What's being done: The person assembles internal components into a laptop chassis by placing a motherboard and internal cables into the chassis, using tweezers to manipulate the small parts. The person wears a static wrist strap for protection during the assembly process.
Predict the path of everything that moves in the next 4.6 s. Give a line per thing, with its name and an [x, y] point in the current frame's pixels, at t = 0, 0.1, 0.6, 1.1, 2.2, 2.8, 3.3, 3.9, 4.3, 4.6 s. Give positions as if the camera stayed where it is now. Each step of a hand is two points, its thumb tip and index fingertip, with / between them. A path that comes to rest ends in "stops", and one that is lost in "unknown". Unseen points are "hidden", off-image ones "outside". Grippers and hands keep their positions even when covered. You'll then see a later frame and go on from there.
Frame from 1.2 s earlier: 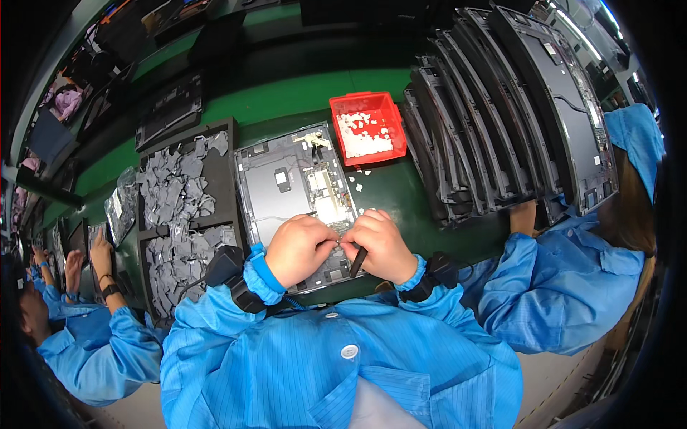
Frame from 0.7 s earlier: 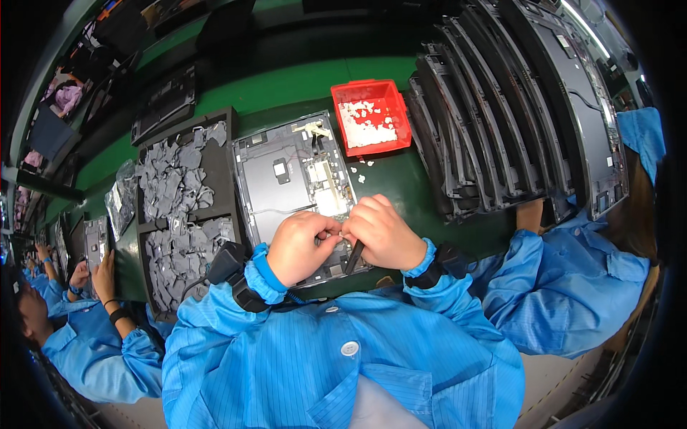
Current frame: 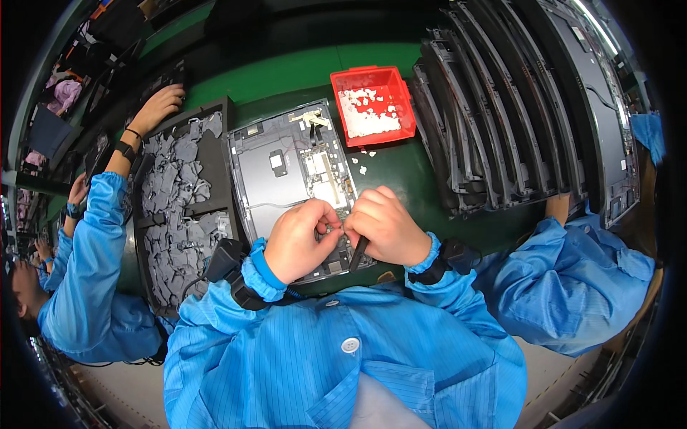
black tweezers: [357, 253] [357, 249] [412, 214] [387, 236] [383, 254] [397, 255] [386, 261] [379, 263] [390, 259] [391, 260]
left hand: [335, 231]/[331, 221] [335, 231]/[332, 223] [334, 238]/[338, 231] [332, 242]/[339, 234] [332, 267]/[339, 257] stops
right hand: [355, 235]/[355, 229] [357, 229]/[357, 222] [385, 212]/[392, 202] [365, 243]/[372, 231] [361, 251]/[368, 244] [367, 254]/[380, 246] [363, 258]/[379, 250] [360, 257]/[372, 253] [364, 257]/[381, 251] [366, 258]/[383, 251]

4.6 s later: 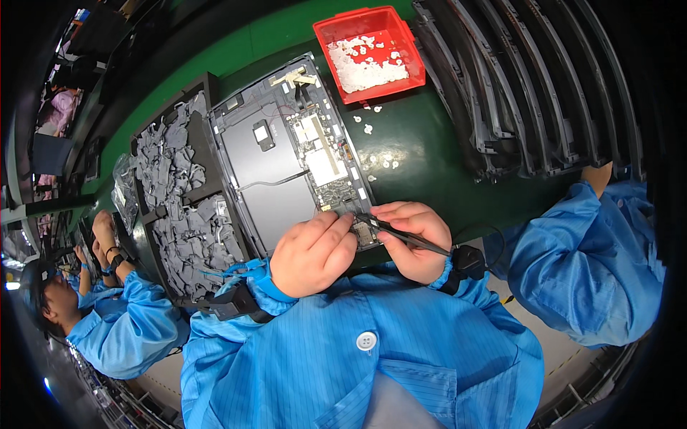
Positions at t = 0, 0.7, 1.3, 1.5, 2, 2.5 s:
black tweezers: [406, 236] [414, 222] [415, 203] [412, 191] [392, 139] [360, 149]
flat gray plastic component: hidden hidden [176, 167] [174, 161] [171, 139] [279, 82]
left hand: [339, 245]/[348, 234] [295, 217]/[305, 198] [178, 169]/[168, 166] [167, 164]/[164, 166] [163, 134]/[182, 125] [279, 90]/[267, 68]
right hand: [376, 234]/[395, 226] [392, 222]/[409, 213] [390, 201]/[409, 189] [386, 193]/[404, 178] [360, 146]/[377, 127] [339, 147]/[356, 136]

